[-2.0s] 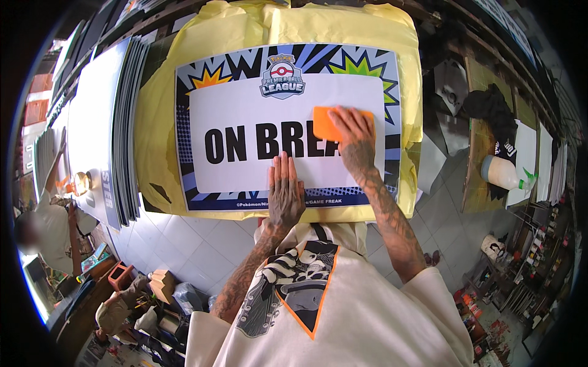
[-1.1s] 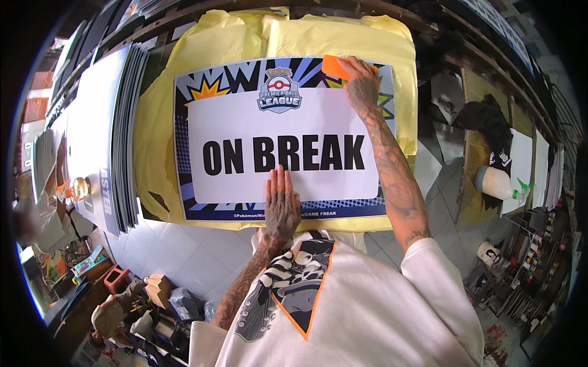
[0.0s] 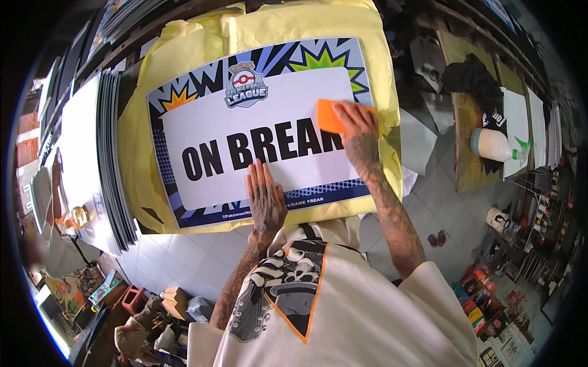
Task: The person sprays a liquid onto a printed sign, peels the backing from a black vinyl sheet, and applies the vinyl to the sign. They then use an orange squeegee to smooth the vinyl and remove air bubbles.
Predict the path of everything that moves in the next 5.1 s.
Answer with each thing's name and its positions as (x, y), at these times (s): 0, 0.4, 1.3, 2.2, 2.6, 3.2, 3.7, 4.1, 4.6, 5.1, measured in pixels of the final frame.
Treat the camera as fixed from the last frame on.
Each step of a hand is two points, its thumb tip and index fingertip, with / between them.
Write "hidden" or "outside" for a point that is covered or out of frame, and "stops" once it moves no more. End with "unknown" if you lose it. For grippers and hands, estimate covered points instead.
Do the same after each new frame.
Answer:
orange squeegee: (344, 117) (348, 59) (309, 182) (284, 51) (284, 107) (286, 174) (360, 191) (407, 187) (346, 202) (369, 171)
left hand: (276, 186)/(263, 165) (276, 187)/(264, 166) (279, 186)/(266, 165) (282, 184)/(267, 162) (235, 176)/(223, 156) (212, 157)/(201, 139) (211, 157)/(200, 139) (220, 155)/(206, 136) (319, 176)/(311, 151) unknown
right hand: (349, 123)/(339, 106) (354, 72)/(343, 49) (315, 188)/(299, 171) (300, 59)/(276, 45) (299, 107)/(292, 95) (299, 155)/(293, 159) (370, 178)/(368, 181) (404, 195)/(398, 189) (358, 214)/(350, 197) (373, 193)/(374, 169)

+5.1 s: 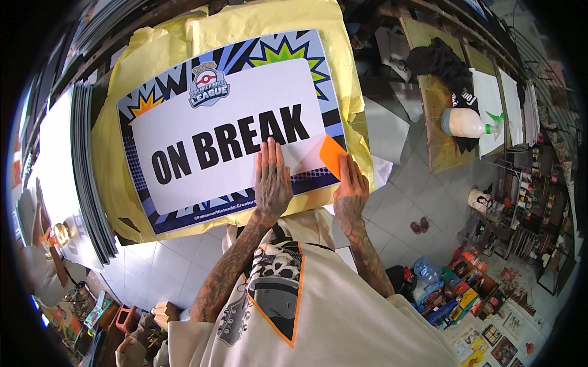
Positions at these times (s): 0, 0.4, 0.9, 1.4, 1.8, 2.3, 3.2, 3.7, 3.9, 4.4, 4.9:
orange squeegee: (338, 161) (323, 168) (331, 102) (313, 134) (309, 84) (340, 29) (303, 6) stops
printed ON BREAK sign: (228, 132) (228, 132) (228, 132) (228, 132) (228, 132) (228, 132) (220, 135) (198, 136) (157, 100) hidden hidden
right hand: (344, 182)/(342, 157) (332, 178)/(327, 159) (340, 117)/(333, 93) (327, 145)/(316, 117) (320, 98)/(311, 73) (335, 32)/(329, 23) (189, 67)/(199, 60) (166, 50)/(175, 47) outside unknown

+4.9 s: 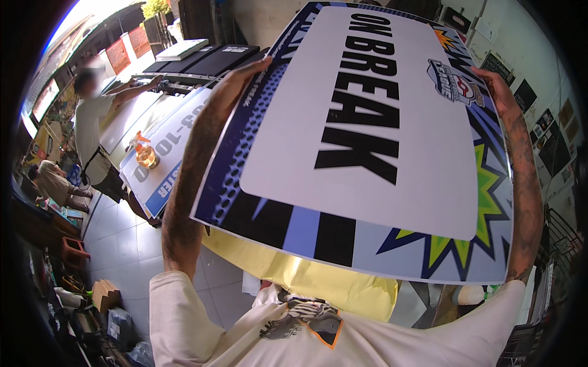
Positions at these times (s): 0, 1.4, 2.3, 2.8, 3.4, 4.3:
orange squeegee: (400, 185) (400, 185) (400, 185) (400, 185) (408, 181) (342, 238)
printed ON BREAK sign: (377, 115) (433, 124) (321, 234) (309, 246) stops
left hand: (271, 68)/(280, 75) (313, 107)/(321, 111) (326, 164)/(326, 166) (322, 188)/(324, 181) (331, 279)/(336, 261) (329, 280)/(326, 253)
right hand: (474, 71)/(463, 72) (564, 188)/(571, 173) (311, 312)/(305, 315) (401, 228)/(407, 224) (403, 185)/(408, 178) (336, 243)/(348, 231)

